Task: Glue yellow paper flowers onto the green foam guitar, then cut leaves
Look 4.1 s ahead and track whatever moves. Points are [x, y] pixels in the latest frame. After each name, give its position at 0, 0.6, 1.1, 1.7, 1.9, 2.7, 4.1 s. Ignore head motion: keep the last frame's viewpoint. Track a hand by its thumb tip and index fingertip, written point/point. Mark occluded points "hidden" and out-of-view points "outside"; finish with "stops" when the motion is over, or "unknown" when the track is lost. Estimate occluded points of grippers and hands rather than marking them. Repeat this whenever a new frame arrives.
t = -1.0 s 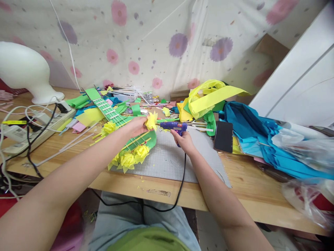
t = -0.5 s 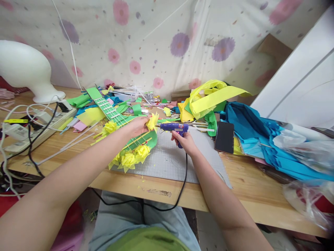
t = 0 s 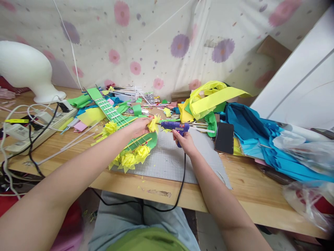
blue hot glue gun: [178, 128] [178, 128] [178, 128] [188, 126] [190, 126] stops
yellow paper flower: [154, 124] [154, 124] [153, 123] [151, 122] [157, 126] [158, 140] [156, 141]
left hand: [154, 121]/[157, 121] [153, 120]/[156, 119] [153, 120]/[157, 120] [153, 114]/[154, 115] [158, 125]/[159, 120] [158, 143]/[163, 136] [155, 139]/[156, 139]
right hand: [172, 130]/[175, 138] [172, 130]/[173, 138] [172, 130]/[176, 139] [186, 127]/[182, 134] [188, 126]/[185, 132] stops

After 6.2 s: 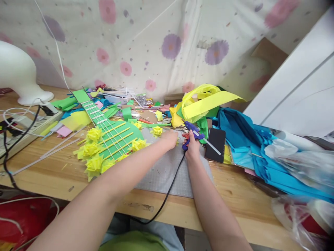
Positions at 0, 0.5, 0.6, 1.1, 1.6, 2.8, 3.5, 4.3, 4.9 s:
blue hot glue gun: [193, 130] [195, 128] [195, 129] [193, 137] [191, 140] stops
left hand: [175, 143]/[176, 138] [170, 127]/[167, 125] [166, 129]/[167, 129] [162, 133]/[165, 133] [162, 134]/[166, 135] stops
right hand: [191, 130]/[188, 134] [192, 129]/[189, 134] [193, 130]/[190, 136] [188, 139]/[190, 148] [185, 142]/[191, 151] [187, 142]/[188, 148] [187, 141]/[190, 151] stops

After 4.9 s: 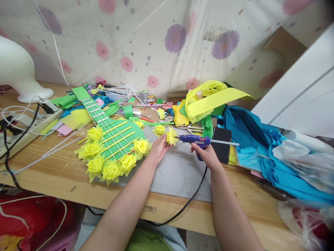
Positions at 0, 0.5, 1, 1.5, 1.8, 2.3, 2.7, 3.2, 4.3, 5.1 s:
blue hot glue gun: [197, 140] [207, 136] stops
yellow paper flower: [172, 137] [163, 101] [144, 126] [142, 130] [142, 131] stops
yellow paper flower: [160, 130] [160, 130] [160, 130] [160, 130] [160, 130] [160, 130] [160, 130] [160, 130] hidden [176, 131]
left hand: [167, 133]/[170, 134] [164, 103]/[161, 98] [147, 125]/[142, 122] [146, 129]/[141, 126] [145, 131]/[141, 127] [146, 133]/[142, 129] [146, 125]/[140, 127] [140, 130]/[141, 129] [165, 134]/[162, 123] [175, 132]/[174, 129]
right hand: [192, 143]/[193, 151] [203, 137]/[199, 144] [202, 137]/[199, 143] [202, 137]/[199, 143] stops

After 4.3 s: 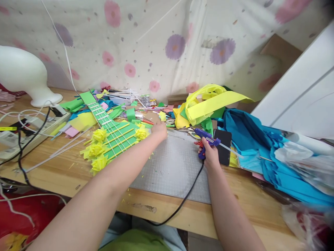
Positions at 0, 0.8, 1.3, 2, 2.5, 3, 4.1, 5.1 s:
blue hot glue gun: [207, 137] [206, 137] [197, 142] [196, 142] [197, 142] [198, 142] [198, 142] [204, 139]
yellow paper flower: hidden [176, 133] [171, 136] [172, 138] [171, 137] [171, 137] [172, 138] [171, 122]
left hand: [166, 136]/[163, 125] [175, 134]/[174, 131] [167, 137]/[168, 135] [170, 139]/[170, 136] [168, 138]/[167, 135] [168, 139]/[167, 136] [169, 139]/[169, 136] [164, 124]/[171, 120]
right hand: [202, 137]/[199, 142] [203, 139]/[199, 142] [191, 144]/[192, 151] [190, 144]/[195, 152] [191, 145]/[194, 148] [192, 145]/[191, 151] [191, 144]/[196, 152] [208, 137]/[200, 142]

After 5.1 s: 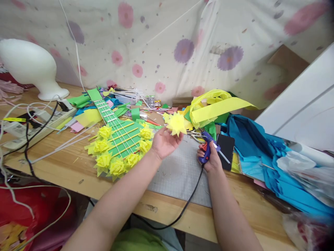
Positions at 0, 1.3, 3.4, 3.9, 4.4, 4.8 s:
yellow paper flower: [176, 123] [138, 123] stops
left hand: [170, 125]/[177, 122] [139, 127]/[143, 118] [146, 116]/[145, 115] unknown

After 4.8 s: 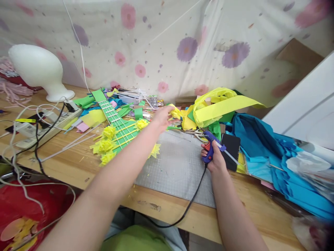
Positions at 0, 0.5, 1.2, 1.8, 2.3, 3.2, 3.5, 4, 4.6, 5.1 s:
blue hot glue gun: [213, 142] [209, 143] [202, 147] [201, 146] [202, 145] [202, 145] [203, 146] [202, 146] [202, 147] [216, 142]
yellow paper flower: [175, 112] [180, 144] [177, 143] stops
left hand: [174, 109]/[174, 107] [170, 135]/[179, 136] [167, 135]/[176, 135] [173, 137]/[175, 135] [175, 138]/[176, 137] [176, 137]/[176, 138] [175, 137]/[175, 138] [176, 137]/[177, 138] [174, 136]/[174, 138] [171, 136]/[176, 135]
right hand: [214, 139]/[207, 144] [203, 146]/[202, 151] [196, 151]/[200, 156] [195, 149]/[200, 155] [196, 148]/[200, 154] [196, 149]/[201, 155] [197, 149]/[199, 155] [196, 149]/[198, 155] [196, 151]/[200, 156] [213, 143]/[208, 147]

